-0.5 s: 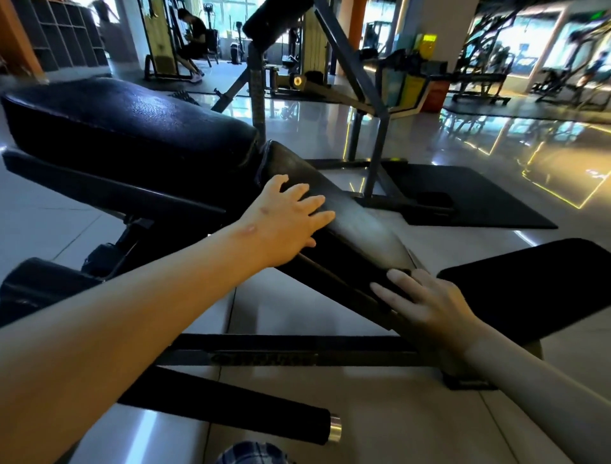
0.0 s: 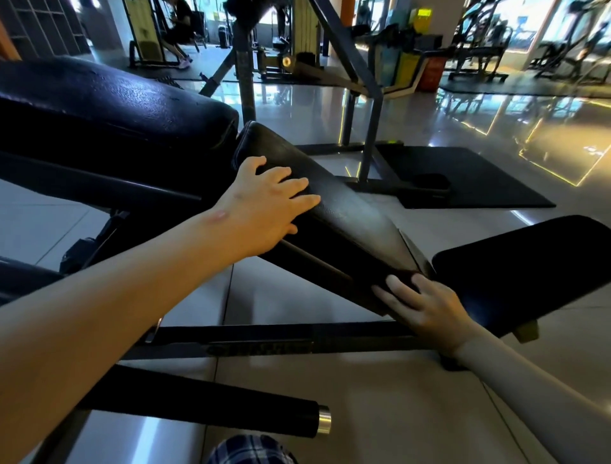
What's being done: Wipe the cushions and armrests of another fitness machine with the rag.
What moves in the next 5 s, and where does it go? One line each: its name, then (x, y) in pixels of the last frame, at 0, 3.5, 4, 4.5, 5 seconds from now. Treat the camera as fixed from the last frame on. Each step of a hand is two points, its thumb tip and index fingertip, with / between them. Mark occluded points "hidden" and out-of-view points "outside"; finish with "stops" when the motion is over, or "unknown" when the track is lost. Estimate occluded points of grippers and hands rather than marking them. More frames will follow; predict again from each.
dark maroon rag: (401, 290) (438, 299) (394, 222) (289, 23) hidden
left hand: (301, 223)/(323, 183) (347, 247)/(353, 196) (407, 172)/(389, 193) outside unknown
right hand: (396, 288)/(377, 280) (424, 298)/(434, 291) (402, 198)/(397, 165) (297, 10)/outside unknown

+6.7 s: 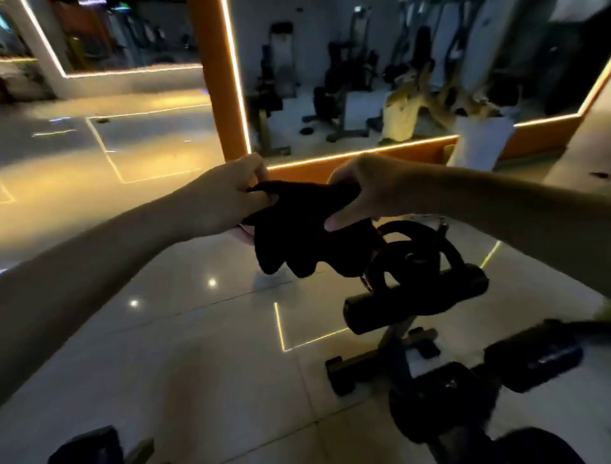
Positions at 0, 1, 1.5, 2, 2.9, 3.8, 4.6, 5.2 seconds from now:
dark maroon rag: hidden outside outside (480, 383) (425, 385) (456, 367) (405, 394) (400, 385)

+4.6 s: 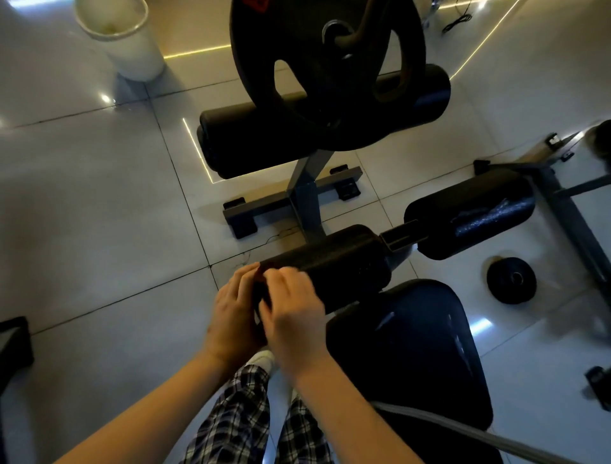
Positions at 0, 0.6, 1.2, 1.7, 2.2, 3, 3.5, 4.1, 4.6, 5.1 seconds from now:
dark maroon rag: (264, 284) (258, 270) (273, 272) (289, 266) (421, 73) hidden hidden hidden hidden hidden
left hand: (286, 324)/(263, 265) (274, 326)/(256, 269) (283, 318)/(270, 266) (284, 297)/(272, 281) (485, 2)/(409, 89) unknown
right hand: (265, 293)/(269, 276) (247, 284)/(256, 275) (279, 286)/(284, 264) (287, 283)/(291, 262) (405, 53)/(416, 0) unknown

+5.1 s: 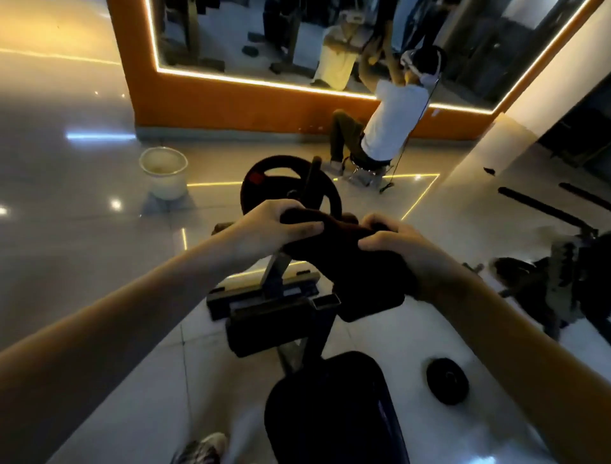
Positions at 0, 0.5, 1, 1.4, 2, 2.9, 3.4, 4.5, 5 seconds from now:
dark maroon rag: (351, 260) (318, 303) (240, 309) (263, 300) (267, 298) (235, 311) (251, 307) (299, 294) (285, 296)
left hand: (323, 226)/(319, 225) (240, 343)/(226, 297) (246, 339)/(236, 301) (244, 336)/(235, 305) (243, 303)/(238, 315) (241, 332)/(239, 315) (240, 320)/(238, 309) (245, 361)/(243, 313) (245, 340)/(248, 314)
right hand: (355, 250)/(350, 232) (315, 294)/(320, 288) (250, 320)/(245, 305) (270, 310)/(268, 297) (269, 313)/(270, 296) (246, 322)/(241, 308) (254, 325)/(255, 303) (303, 307)/(306, 289) (293, 313)/(290, 295)

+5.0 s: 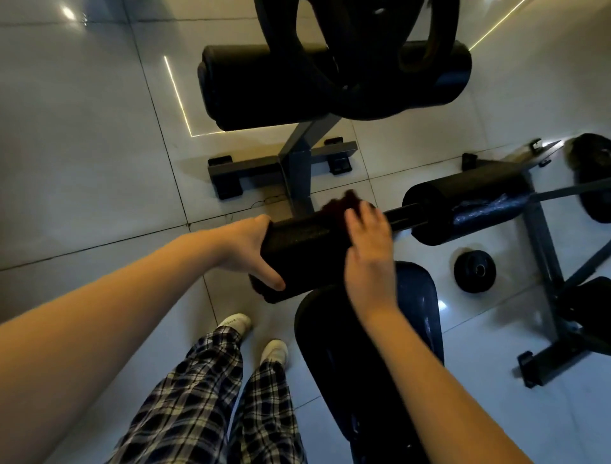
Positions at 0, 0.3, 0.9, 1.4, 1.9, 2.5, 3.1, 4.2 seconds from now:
dark maroon rag: (344, 214) (298, 233) (364, 220) (534, 218) (455, 196) (453, 196) (455, 196) (522, 173)
left hand: (279, 287)/(278, 235) (284, 285)/(275, 205) (277, 302)/(261, 235) (442, 258)/(442, 179) (455, 237)/(432, 176) (451, 236)/(428, 177) (452, 232)/(419, 185) (451, 229)/(429, 192)
right hand: (357, 245)/(353, 213) (300, 263)/(303, 228) (374, 235)/(378, 205) (551, 206)/(545, 201) (455, 216)/(459, 192) (457, 216)/(459, 189) (462, 214)/(459, 191) (515, 187)/(525, 171)

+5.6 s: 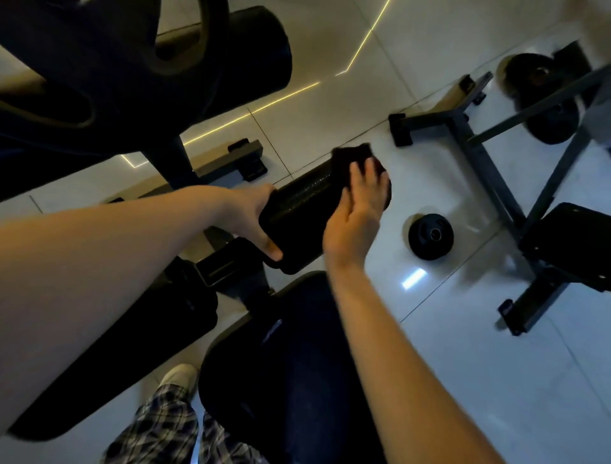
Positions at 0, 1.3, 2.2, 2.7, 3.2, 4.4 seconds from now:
dark maroon rag: (353, 167) (339, 432) (278, 334) (261, 345) (292, 294) (284, 341)
left hand: (280, 256)/(285, 199) (226, 323)/(206, 250) (231, 416)/(250, 356) (236, 403)/(250, 326) (234, 402)/(251, 327) (247, 383)/(276, 314)
right hand: (345, 192)/(357, 164) (353, 443)/(360, 414) (275, 348)/(284, 328) (261, 364)/(264, 344) (294, 306)/(304, 287) (279, 357)/(288, 337)

